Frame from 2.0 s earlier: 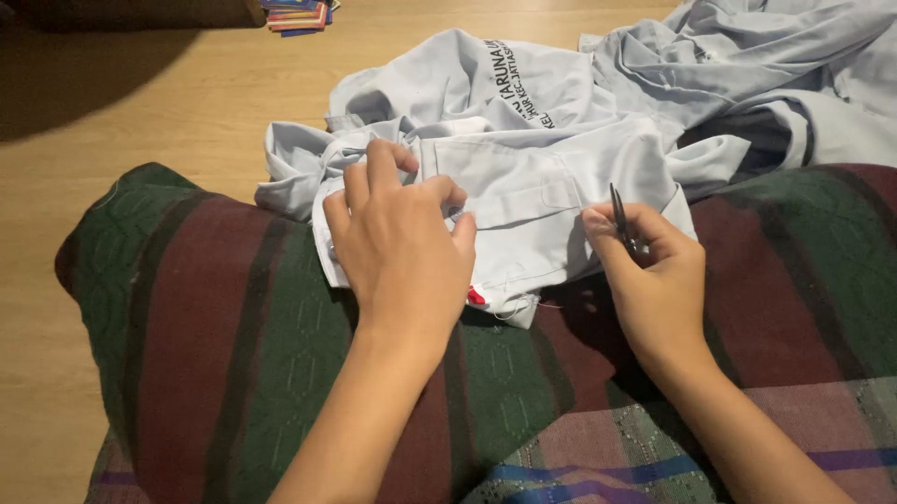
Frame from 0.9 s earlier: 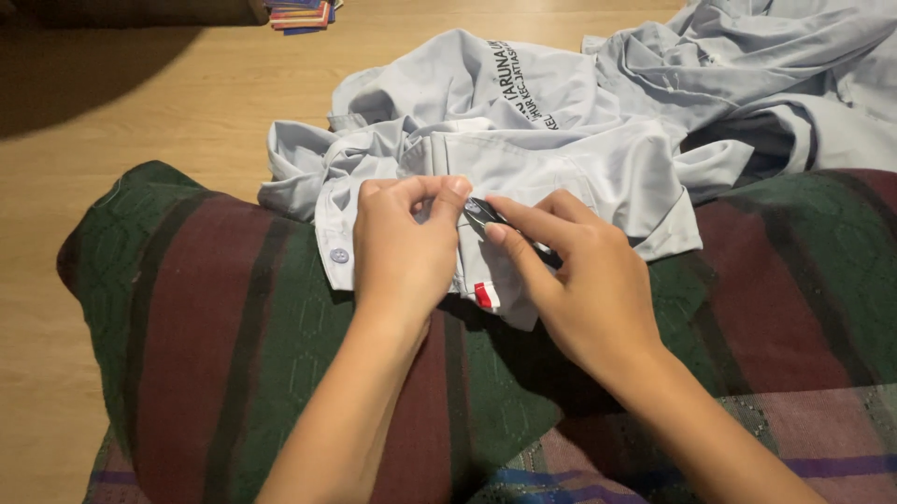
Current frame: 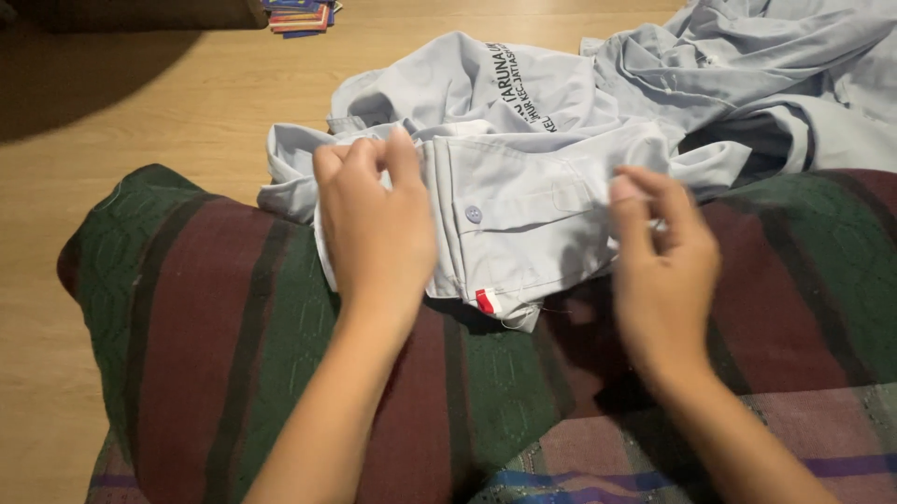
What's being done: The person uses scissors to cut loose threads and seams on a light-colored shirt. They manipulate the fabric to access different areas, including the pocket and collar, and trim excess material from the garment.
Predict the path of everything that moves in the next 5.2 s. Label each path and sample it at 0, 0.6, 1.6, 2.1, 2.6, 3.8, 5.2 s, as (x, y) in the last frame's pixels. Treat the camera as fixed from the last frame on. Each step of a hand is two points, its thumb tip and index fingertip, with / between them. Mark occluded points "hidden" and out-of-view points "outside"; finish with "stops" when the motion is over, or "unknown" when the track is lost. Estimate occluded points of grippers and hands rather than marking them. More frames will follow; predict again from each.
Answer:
black thread snips: (655, 231) (650, 220) (632, 242) (673, 233) (636, 233) (644, 234) (632, 240)
left hand: (402, 135)/(407, 167) (554, 196)/(550, 200) (544, 245)/(506, 183) (567, 276)/(578, 205) (484, 260)/(477, 192) (502, 245)/(468, 210) (521, 274)/(548, 242)
right hand: (613, 200)/(609, 180) (617, 211)/(610, 215) (606, 234)/(608, 238) (640, 221)/(648, 226) (604, 226)/(603, 235) (607, 234)/(607, 225) (581, 231)/(616, 204)

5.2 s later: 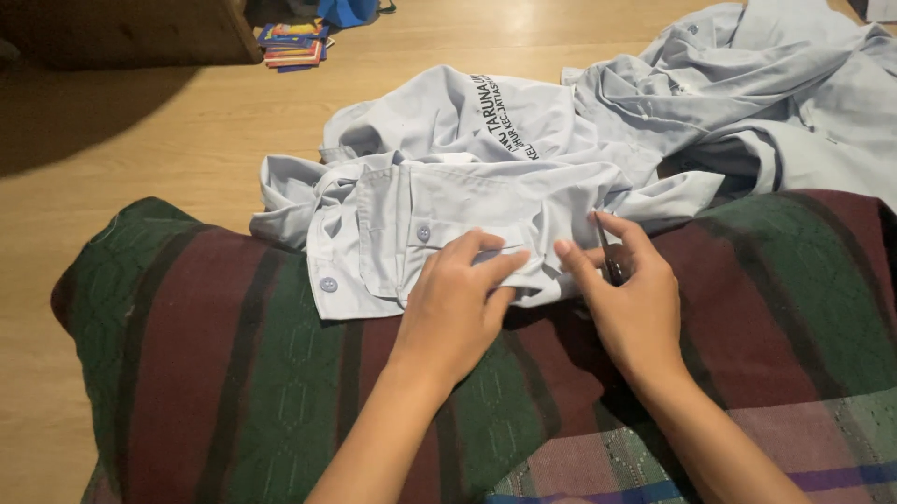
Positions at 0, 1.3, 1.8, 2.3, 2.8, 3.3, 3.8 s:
black thread snips: (608, 255) (627, 245) (603, 254) (646, 243) (620, 246) (616, 245) (674, 194)
left hand: (504, 290)/(529, 259) (537, 259)/(527, 257) (532, 270)/(513, 243) (485, 260)/(479, 258) (475, 232)/(465, 236) (431, 220)/(432, 223) (365, 234)/(357, 153)
right hand: (559, 248)/(593, 221) (578, 241)/(570, 229) (547, 256)/(553, 251) (616, 232)/(606, 245) (574, 233)/(582, 242) (577, 250)/(580, 246) (627, 201)/(633, 187)

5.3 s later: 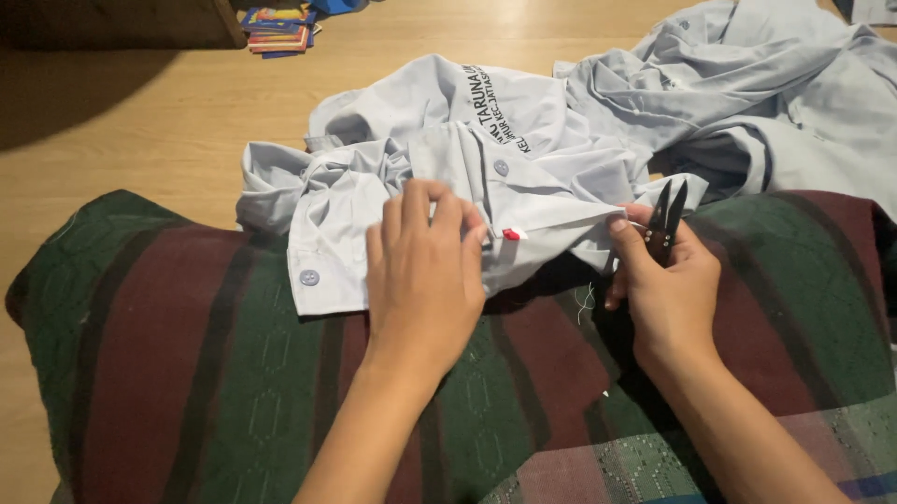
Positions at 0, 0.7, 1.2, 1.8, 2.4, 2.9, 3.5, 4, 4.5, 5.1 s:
black thread snips: (664, 224) (545, 225) (520, 250) (465, 248) (464, 251) (458, 251) (501, 255) (537, 273) (569, 270) (609, 256)
left hand: (478, 240)/(470, 224) (460, 193)/(453, 184) (460, 250)/(442, 229) (427, 236)/(416, 252) (430, 236)/(418, 252) (425, 223)/(416, 243) (394, 212)/(371, 242) (383, 209)/(394, 236) (467, 230)/(447, 247) (517, 222)/(483, 258)
right hand: (618, 225)/(617, 213) (520, 244)/(526, 200) (508, 268)/(502, 230) (469, 260)/(455, 236) (472, 255)/(454, 244) (465, 265)/(457, 244) (474, 301)/(480, 229) (548, 293)/(538, 261) (566, 282)/(577, 272) (587, 249)/(607, 258)

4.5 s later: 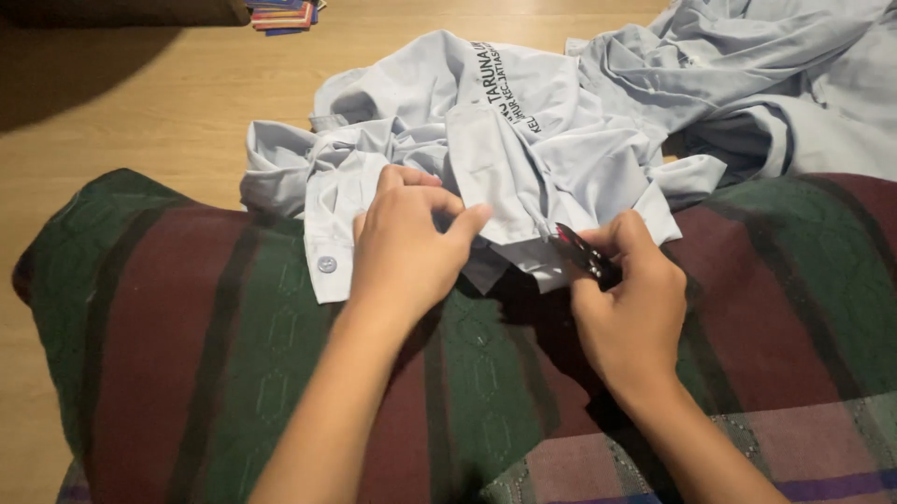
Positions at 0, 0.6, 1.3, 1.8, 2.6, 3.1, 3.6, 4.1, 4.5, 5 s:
black thread snips: (587, 256) (630, 243) (606, 217) (570, 220) (584, 219) (604, 174) (649, 184) (608, 197) (647, 199) (537, 274)
left hand: (483, 215)/(462, 233) (535, 207)/(498, 244) (518, 188)/(522, 203) (517, 211)/(532, 192) (525, 214)/(540, 201) (528, 213)/(538, 207) (514, 212)/(518, 208) (523, 205)/(529, 220) (499, 210)/(505, 204) (340, 208)/(346, 188)
right hand: (584, 269)/(595, 258) (606, 235)/(628, 244) (587, 211)/(571, 190) (548, 234)/(544, 179) (564, 219)/(562, 178) (531, 189)/(535, 181) (562, 198)/(568, 161) (558, 195)/(549, 198) (579, 215)/(618, 162) (473, 284)/(487, 224)

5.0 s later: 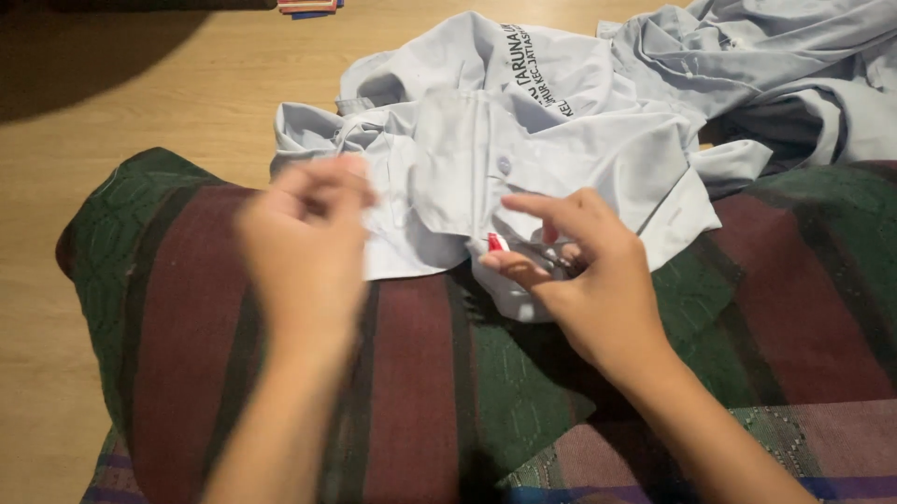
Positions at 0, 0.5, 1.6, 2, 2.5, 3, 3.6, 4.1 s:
black thread snips: (555, 259) (532, 267) (625, 179) (597, 196) (590, 205) (549, 205) (554, 211) (533, 206)
left hand: (352, 190)/(358, 169) (472, 109)/(456, 107) (521, 172)/(530, 119) (507, 251)/(460, 147) (506, 258)/(471, 160) (506, 252)/(473, 161) (511, 253)/(475, 165) (504, 259)/(479, 168)
right hand: (488, 269)/(503, 207) (505, 278)/(492, 248) (594, 140)/(560, 141) (591, 140)/(547, 142) (566, 167)/(527, 180) (508, 203)/(495, 187) (535, 203)/(536, 163) (514, 227)/(511, 215)

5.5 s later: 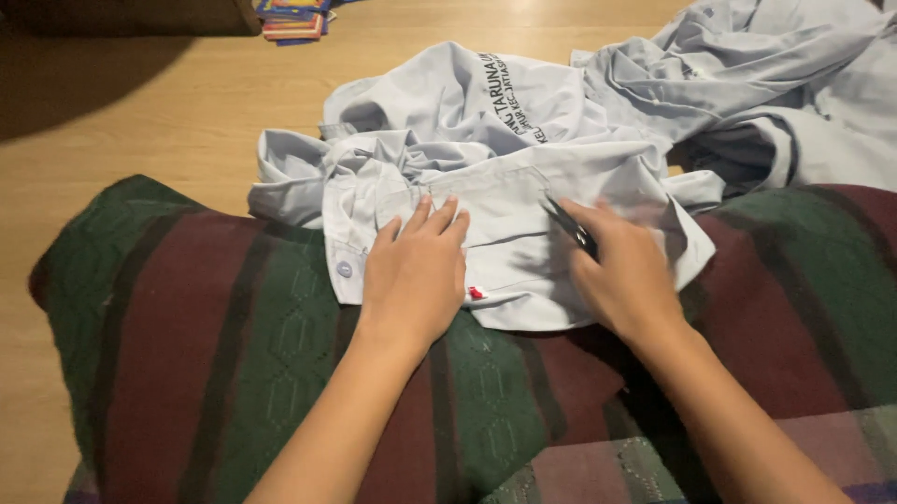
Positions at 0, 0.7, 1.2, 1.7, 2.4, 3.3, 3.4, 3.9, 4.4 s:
black thread snips: (572, 228) (586, 210) (530, 198) (555, 201) (623, 203) (625, 201) (613, 211) (578, 229) (587, 207)
left hand: (456, 253)/(467, 214) (461, 265)/(440, 194) (461, 267)/(423, 190) (457, 266)/(417, 194) (381, 198)/(354, 168) (496, 268)/(488, 250) (463, 242)/(488, 209) (523, 261)/(497, 237) (553, 267)/(562, 222)
right hand: (591, 257)/(565, 207) (592, 152)/(551, 161) (505, 167)/(464, 181) (553, 172)/(541, 167) (609, 195)/(588, 187) (605, 197)/(584, 196) (593, 204)/(574, 207) (552, 228)/(536, 215) (565, 212)/(570, 211)

